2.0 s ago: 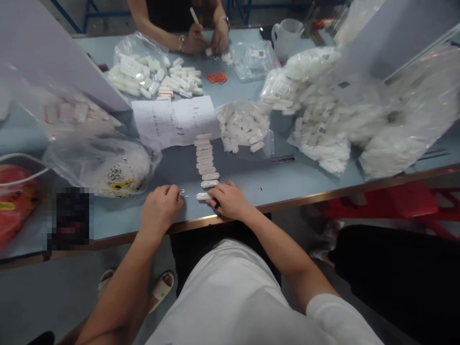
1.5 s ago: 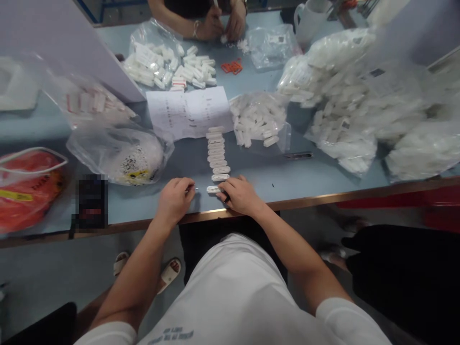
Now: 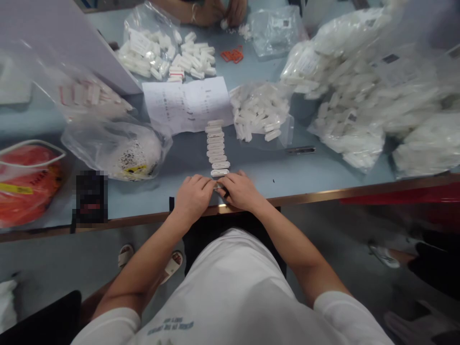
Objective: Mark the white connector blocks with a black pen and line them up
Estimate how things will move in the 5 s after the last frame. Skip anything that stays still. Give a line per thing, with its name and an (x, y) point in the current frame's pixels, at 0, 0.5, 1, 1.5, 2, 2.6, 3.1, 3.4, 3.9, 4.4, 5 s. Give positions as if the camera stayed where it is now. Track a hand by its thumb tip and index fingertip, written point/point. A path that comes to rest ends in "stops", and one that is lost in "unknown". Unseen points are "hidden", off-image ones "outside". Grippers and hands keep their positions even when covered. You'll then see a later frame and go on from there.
left hand: (212, 186)/(214, 184) (212, 187)/(217, 184) (210, 185)/(210, 185) (213, 185)/(213, 189) (209, 187)/(214, 184) (206, 188)/(210, 184) (187, 183)/(187, 184) (188, 181)/(186, 182) (211, 184)/(213, 184) stops

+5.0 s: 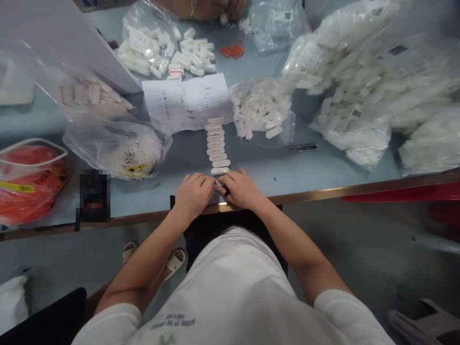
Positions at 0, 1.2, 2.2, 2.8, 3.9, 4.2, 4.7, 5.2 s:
left hand: (213, 183)/(213, 184) (210, 188)/(216, 185) (190, 177)/(189, 180) (203, 185)/(206, 185) (216, 184)/(217, 185) stops

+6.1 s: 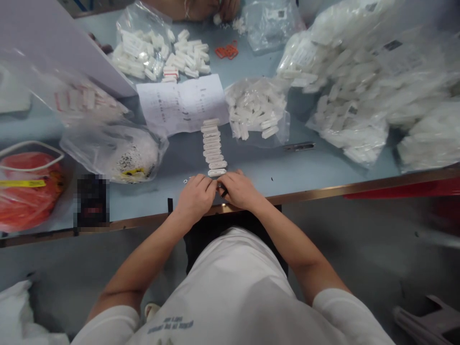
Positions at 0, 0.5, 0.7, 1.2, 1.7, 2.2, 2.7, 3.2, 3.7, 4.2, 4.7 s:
left hand: (215, 186)/(214, 187) (216, 186)/(214, 189) (213, 186)/(216, 184) (207, 190)/(215, 185) (182, 178)/(184, 175) (182, 183)/(183, 182) (178, 184)/(181, 184) (210, 184)/(212, 183) (212, 184)/(213, 185) (208, 191)/(216, 186) (185, 180)/(188, 176)

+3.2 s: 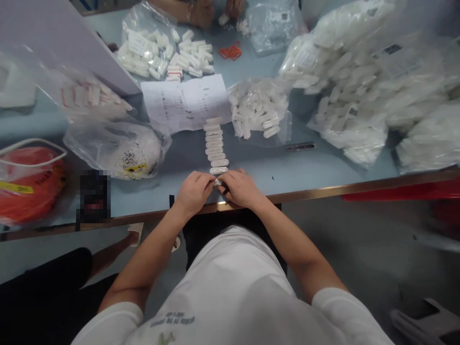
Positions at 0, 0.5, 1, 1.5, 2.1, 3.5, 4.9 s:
left hand: (212, 181)/(214, 181) (214, 181)/(215, 182) (210, 188)/(218, 184) (188, 176)/(190, 173) (185, 180)/(186, 182) (216, 181)/(216, 183) (189, 176)/(191, 177)

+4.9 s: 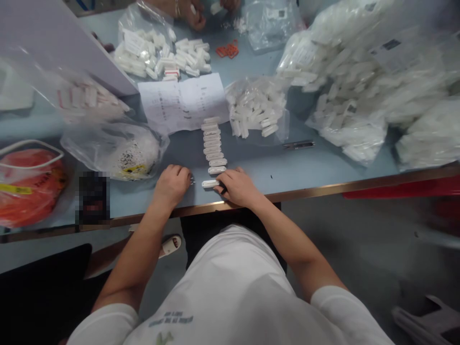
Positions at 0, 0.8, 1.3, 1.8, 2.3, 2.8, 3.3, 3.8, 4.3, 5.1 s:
black pen: (223, 189) (222, 188) (222, 187) (222, 187) (222, 187) (224, 187) (245, 176) (234, 179) (233, 179) (228, 179)
left hand: (188, 176)/(189, 177) (214, 180)/(215, 181) (216, 182)/(217, 182) (215, 185)/(218, 183) (216, 186)/(220, 185) (213, 189)/(217, 183) (212, 189)/(209, 178) (214, 190)/(210, 182) stops
right hand: (215, 186)/(218, 182) (219, 185)/(218, 181) (221, 185)/(218, 181) (223, 186)/(217, 181) (222, 186)/(217, 181) (221, 187)/(216, 177) (237, 173)/(230, 175) (222, 179)/(223, 181) (222, 179)/(223, 181) (216, 180)/(219, 182)

